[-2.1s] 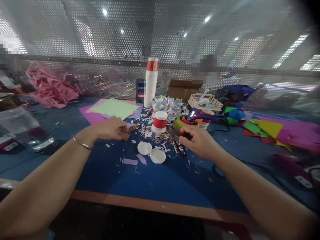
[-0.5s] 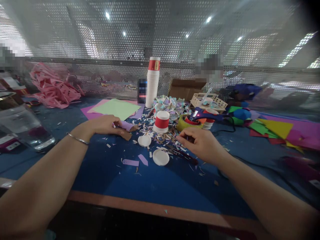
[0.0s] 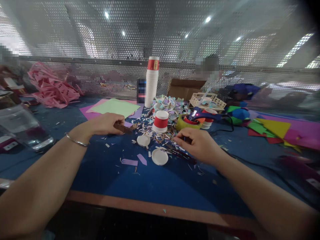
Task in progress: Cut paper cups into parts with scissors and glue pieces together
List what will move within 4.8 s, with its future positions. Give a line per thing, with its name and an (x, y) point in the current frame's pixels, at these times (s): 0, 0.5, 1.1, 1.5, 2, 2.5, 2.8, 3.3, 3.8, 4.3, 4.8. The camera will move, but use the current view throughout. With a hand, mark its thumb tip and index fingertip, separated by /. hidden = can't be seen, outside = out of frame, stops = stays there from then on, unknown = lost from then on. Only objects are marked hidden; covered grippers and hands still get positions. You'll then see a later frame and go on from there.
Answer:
small brown cardboard piece: (123, 129) (153, 148) (160, 154) (164, 147) (165, 151) (172, 150) (184, 133) (168, 138) (157, 137) (157, 145) (159, 151)
brown cardboard strip: hidden hidden hidden hidden hidden (156, 150) (139, 130) (134, 132) (129, 134) (124, 136) (124, 136)
left hand: (123, 134)/(121, 129) (153, 158)/(150, 150) (167, 153)/(157, 158) (169, 142)/(160, 151) (166, 156)/(158, 159) (168, 146)/(158, 153) (145, 134)/(137, 139) (157, 137)/(157, 131) (158, 133)/(155, 132) (162, 153)/(158, 140) (165, 149)/(162, 155)
right hand: (175, 138)/(179, 144) (162, 148)/(162, 148) (161, 155)/(165, 163) (166, 148)/(170, 156) (163, 157)/(167, 162) (167, 152)/(170, 157) (176, 136)/(179, 142) (165, 143)/(165, 146) (167, 139)/(165, 140) (162, 145)/(161, 149) (164, 148)/(166, 155)

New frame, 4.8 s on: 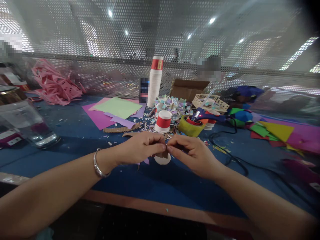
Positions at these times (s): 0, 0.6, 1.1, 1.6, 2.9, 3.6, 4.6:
small brown cardboard piece: (163, 151) (164, 146) (167, 145) (166, 146) (164, 143) (167, 147) (163, 137)
left hand: (170, 149)/(166, 155) (169, 144)/(163, 151) (173, 144)/(168, 149) (171, 150)/(166, 155) (171, 149)/(163, 152) (172, 144)/(165, 150) (165, 134)/(162, 137)
right hand: (169, 147)/(170, 155) (169, 145)/(170, 149) (173, 145)/(173, 148) (171, 151)/(171, 157) (169, 149)/(171, 152) (172, 150)/(174, 155) (168, 145)/(167, 144)

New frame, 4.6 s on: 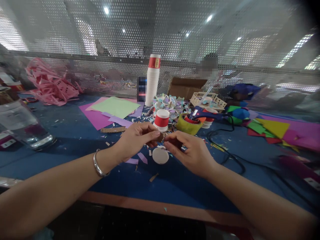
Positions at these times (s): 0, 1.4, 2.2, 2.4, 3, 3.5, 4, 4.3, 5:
small brown cardboard piece: (161, 137) (158, 136) (153, 131) (153, 130) (156, 134) (157, 135) stops
blue hot glue gun: (202, 113) (202, 113) (204, 113) (208, 108) (196, 108) (188, 113) (184, 115) stops
left hand: (162, 134)/(159, 137) (160, 137)/(158, 133) (157, 135)/(155, 128) (156, 135)/(154, 127) (159, 141)/(156, 131) (159, 137)/(155, 133) stops
right hand: (165, 144)/(165, 143) (174, 135)/(172, 134) (201, 119)/(209, 111) (206, 114)/(218, 106) (198, 119)/(206, 108) (192, 124)/(198, 113) (189, 125)/(193, 114) stops

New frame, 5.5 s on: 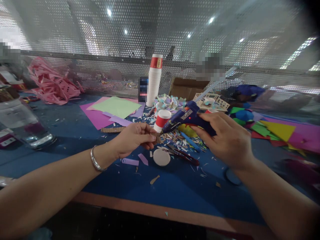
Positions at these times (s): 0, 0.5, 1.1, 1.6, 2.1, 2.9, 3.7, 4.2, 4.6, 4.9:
small brown cardboard piece: (157, 138) (153, 126) (154, 126) (153, 126) (149, 124) (148, 124) (152, 136) (154, 135) (156, 133) (156, 132)
purple rectangular paper strip: (130, 161) (130, 161) (130, 161) (130, 161) (130, 161) (127, 164) (159, 129) (160, 129) stops
blue hot glue gun: (187, 115) (197, 109) (214, 109) (202, 115) stops
left hand: (158, 138)/(156, 135) (155, 127)/(152, 125) (154, 125)/(153, 124) (153, 125)/(153, 123) (149, 123)/(148, 122) (149, 125)/(147, 121) (155, 138)/(153, 129) (160, 137)/(155, 132) (158, 135)/(155, 124) (158, 134)/(154, 124)
right hand: (193, 126)/(197, 117) (200, 120)/(207, 112) (213, 115)/(222, 109) (190, 123)/(191, 117) (133, 168)/(137, 160) (134, 164)/(128, 166) (156, 129)/(159, 131) stops

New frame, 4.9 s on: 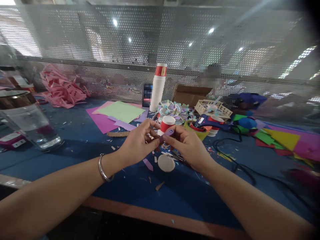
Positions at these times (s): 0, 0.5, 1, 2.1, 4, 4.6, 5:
small brown cardboard piece: (162, 138) (161, 139) (162, 139) (161, 138) (155, 130) stops
purple rectangular paper strip: (167, 133) (167, 133) (167, 132) (166, 132) (147, 126) stops
blue hot glue gun: (209, 123) (209, 123) (209, 123) (209, 123) (205, 122) (218, 103) (192, 108)
left hand: (165, 140)/(160, 130) (164, 141)/(158, 130) (165, 140)/(158, 130) (162, 139)/(164, 133) (158, 136)/(155, 125) (158, 138)/(157, 126) (157, 137)/(157, 127)
right hand: (162, 135)/(166, 137) (161, 138)/(163, 140) (162, 137)/(163, 140) (162, 137)/(167, 141) (204, 127)/(210, 121) (213, 114)/(224, 106) (196, 121)/(200, 109)

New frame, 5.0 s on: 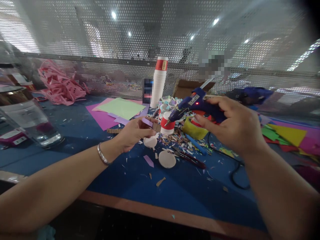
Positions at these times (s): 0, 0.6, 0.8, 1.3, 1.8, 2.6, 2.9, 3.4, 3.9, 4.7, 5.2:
blue hot glue gun: (194, 103) (189, 108) (188, 108) (187, 108) (187, 108) (194, 102) (221, 96) (211, 114) (209, 119) stops
right hand: (198, 116)/(203, 103) (194, 119)/(196, 107) (194, 119)/(196, 107) (194, 119)/(197, 107) (194, 119)/(197, 107) (199, 113)/(205, 102) (221, 107)/(231, 97) (211, 120)/(219, 115) (166, 142)/(165, 140) (147, 160)/(146, 160) (148, 161)/(146, 162)

